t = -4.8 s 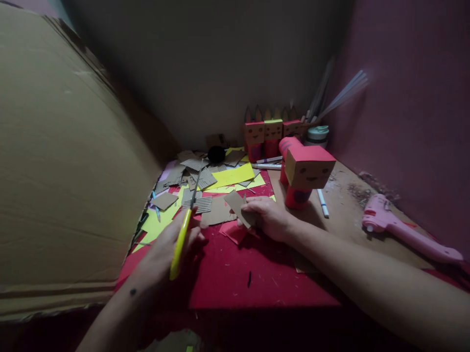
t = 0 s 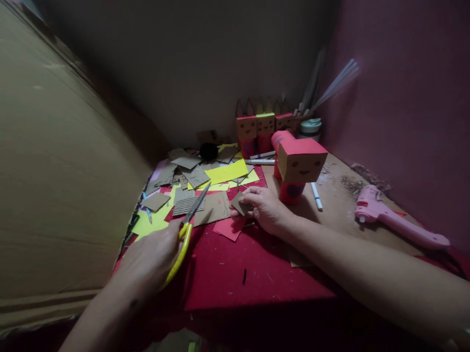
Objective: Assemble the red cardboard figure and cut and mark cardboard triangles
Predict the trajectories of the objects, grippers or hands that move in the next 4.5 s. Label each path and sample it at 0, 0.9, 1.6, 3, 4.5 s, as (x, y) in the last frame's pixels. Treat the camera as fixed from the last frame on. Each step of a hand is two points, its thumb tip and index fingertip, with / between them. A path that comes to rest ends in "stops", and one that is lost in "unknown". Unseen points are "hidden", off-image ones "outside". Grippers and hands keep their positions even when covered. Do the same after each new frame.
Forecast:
red and yellow scissors: (186, 224) (182, 214) stops
small plain cardboard piece: (240, 203) (245, 181) (249, 185) (247, 187) (243, 186)
left hand: (190, 233)/(185, 241) (249, 186)/(245, 181) (242, 193)/(246, 195) (240, 194)/(243, 180) (240, 182)/(234, 188)
right hand: (237, 201)/(244, 196) (246, 181)/(249, 181) (246, 187)/(251, 188) (243, 182)/(246, 185) (237, 192)/(242, 186)

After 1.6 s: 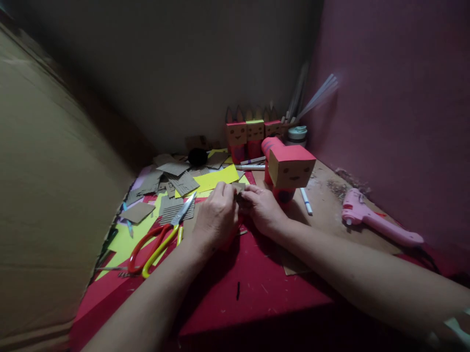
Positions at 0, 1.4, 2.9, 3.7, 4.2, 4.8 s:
small cardboard square: hidden (232, 192) (229, 197) (223, 192) (229, 200) hidden
left hand: (233, 200)/(237, 202) (232, 201)/(234, 187) (231, 189)/(225, 195) (223, 182)/(218, 194) (232, 189)/(225, 201) (206, 175)/(204, 179)
right hand: (237, 194)/(242, 195) (235, 189)/(237, 192) (229, 200)/(234, 193) (235, 195)/(237, 193) (232, 200)/(240, 197) (237, 194)/(243, 192)

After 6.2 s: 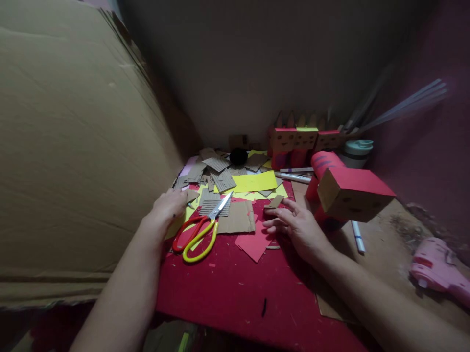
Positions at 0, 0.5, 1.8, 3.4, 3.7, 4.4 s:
red and yellow scissors: (209, 221) (209, 221) (209, 221) (230, 235) (242, 235) (241, 233)
ribbed cardboard scrap: (175, 224) (253, 201) (268, 216) (273, 203) (274, 205) (273, 206)
left hand: (195, 197)/(192, 191) (245, 199)/(246, 202) (260, 215)/(253, 200) (227, 245)/(231, 221) (236, 244)/(241, 220) (238, 243)/(240, 212)
right hand: (273, 208)/(276, 201) (268, 210)/(268, 201) (264, 227)/(262, 210) (274, 201)/(273, 202) stops

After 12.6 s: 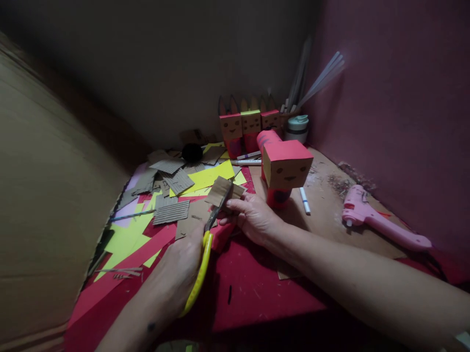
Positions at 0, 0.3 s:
left hand: (213, 243)/(219, 229) (209, 244)/(215, 239)

